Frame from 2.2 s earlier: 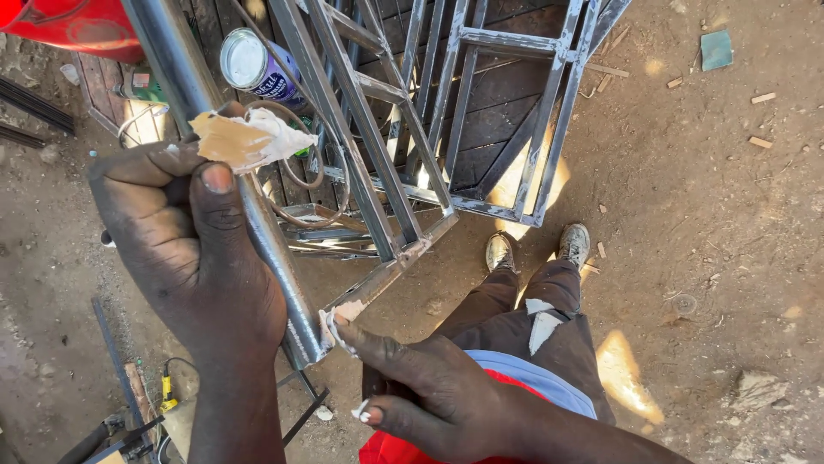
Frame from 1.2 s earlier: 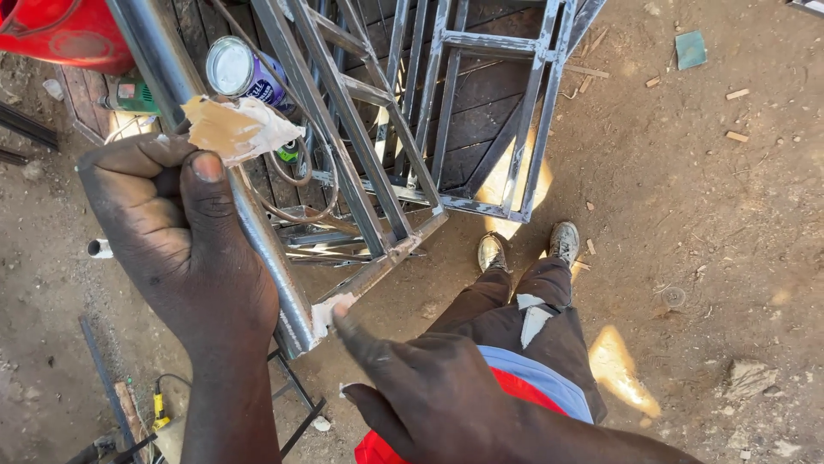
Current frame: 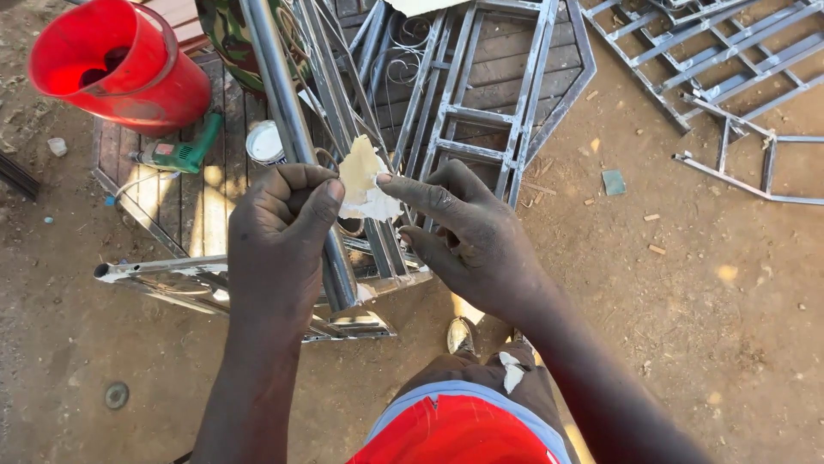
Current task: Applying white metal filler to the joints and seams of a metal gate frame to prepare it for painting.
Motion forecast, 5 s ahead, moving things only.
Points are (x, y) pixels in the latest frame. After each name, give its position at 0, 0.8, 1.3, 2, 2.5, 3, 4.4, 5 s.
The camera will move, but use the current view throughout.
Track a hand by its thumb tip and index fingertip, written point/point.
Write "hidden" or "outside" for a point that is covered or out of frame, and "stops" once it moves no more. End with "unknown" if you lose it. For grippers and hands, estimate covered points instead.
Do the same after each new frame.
small plywood scrap with white filler: (366, 183) (372, 137) (340, 145) (324, 150) (325, 149) (325, 149) (399, 179) (368, 176)
left hand: (337, 187)/(335, 180) (346, 142)/(339, 134) (326, 158)/(312, 147) (307, 164)/(293, 129) unknown
right hand: (408, 232)/(387, 182) (485, 273)/(476, 232) (441, 307)/(445, 273) (439, 306)/(436, 275) (438, 301)/(438, 268) (441, 315)/(439, 288) (430, 254)/(391, 146) (426, 297)/(406, 243)

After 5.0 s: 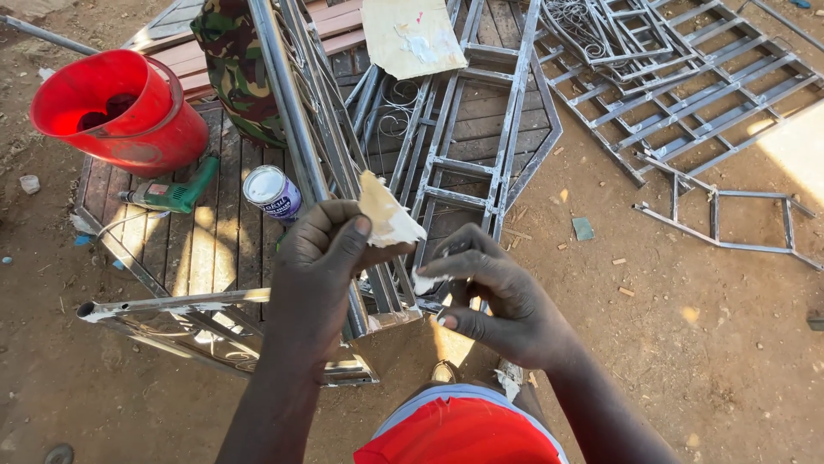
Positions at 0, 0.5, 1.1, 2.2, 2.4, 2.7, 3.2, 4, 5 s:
small plywood scrap with white filler: (386, 214) (259, 212) (455, 177) (473, 160) (451, 167) (342, 137) (258, 140) (268, 137) (271, 138)
left hand: (364, 222)/(368, 217) (248, 222)/(245, 198) (452, 191)/(443, 193) (460, 165)/(464, 166) (439, 178)/(444, 174) (344, 161)/(327, 159) (260, 157)/(250, 162) (271, 162)/(261, 166) (278, 158)/(265, 162)
right hand: (443, 318)/(424, 271) (527, 257)/(511, 236) (566, 133)/(534, 97) (506, 131)/(477, 153) (493, 136)/(475, 158) (439, 105)/(428, 103) (349, 109)/(322, 98) (370, 122)/(348, 110) (336, 103)/(319, 94)

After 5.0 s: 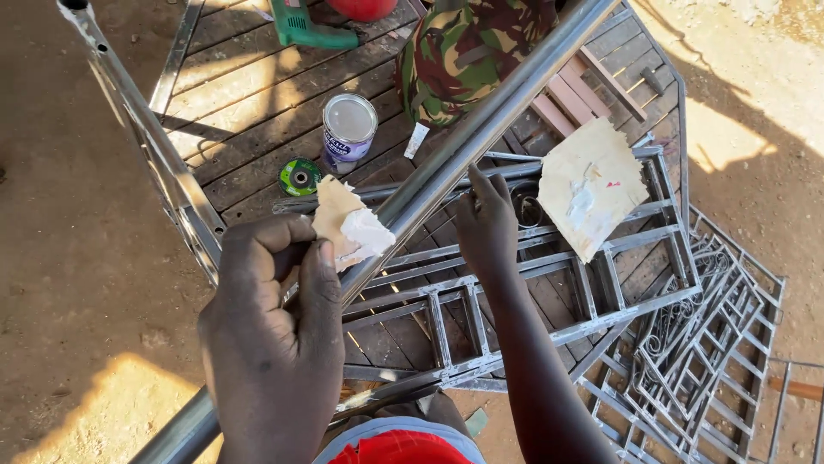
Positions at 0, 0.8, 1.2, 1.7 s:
small plywood scrap with white filler: (349, 223) (337, 226) (410, 352) outside
left hand: (321, 254)/(308, 234) (312, 250)/(302, 241) (375, 370)/(380, 355) outside
right hand: (468, 200)/(472, 168) (495, 213)/(520, 169) (540, 367)/(555, 303) outside

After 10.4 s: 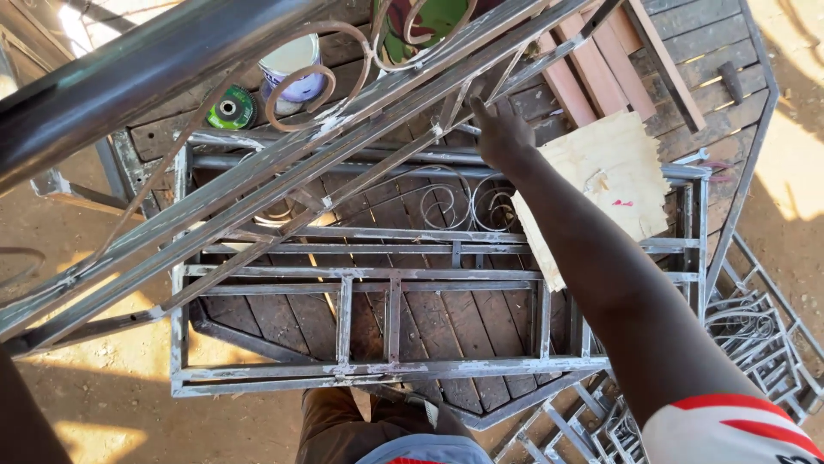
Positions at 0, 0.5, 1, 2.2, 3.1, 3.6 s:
small plywood scrap with white filler: hidden hidden outside (261, 458) hidden hidden
metal gate frame with round top pipe and scrolls: hidden hidden (381, 109) outside stops
right hand: (484, 137)/(471, 98) (507, 131)/(485, 110) (482, 139)/(480, 130) outside/(308, 424) outside/(298, 452) outside/(299, 445)

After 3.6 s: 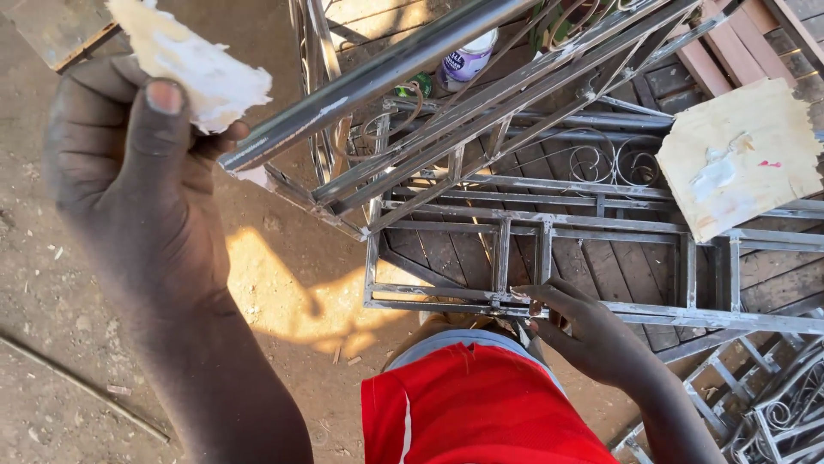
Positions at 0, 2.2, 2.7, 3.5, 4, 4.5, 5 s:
small plywood scrap with white filler: (196, 64) outside outside outside (708, 217) (631, 303) (590, 312)
metal gate frame with round top pipe and scrolls: (547, 71) (623, 18) (706, 17) outside (724, 182) (608, 235) (584, 238)
left hand: (167, 84)/(160, 76) outside outside (653, 5)/outside (695, 232)/(695, 230) (622, 312)/(619, 307) (585, 320)/(579, 318)
right hand: (530, 322)/(521, 292) (759, 303)/(738, 283) (745, 298)/(725, 280) (815, 232)/(808, 182) (800, 192)/(787, 147) (702, 278)/(694, 248) (674, 282)/(658, 258)

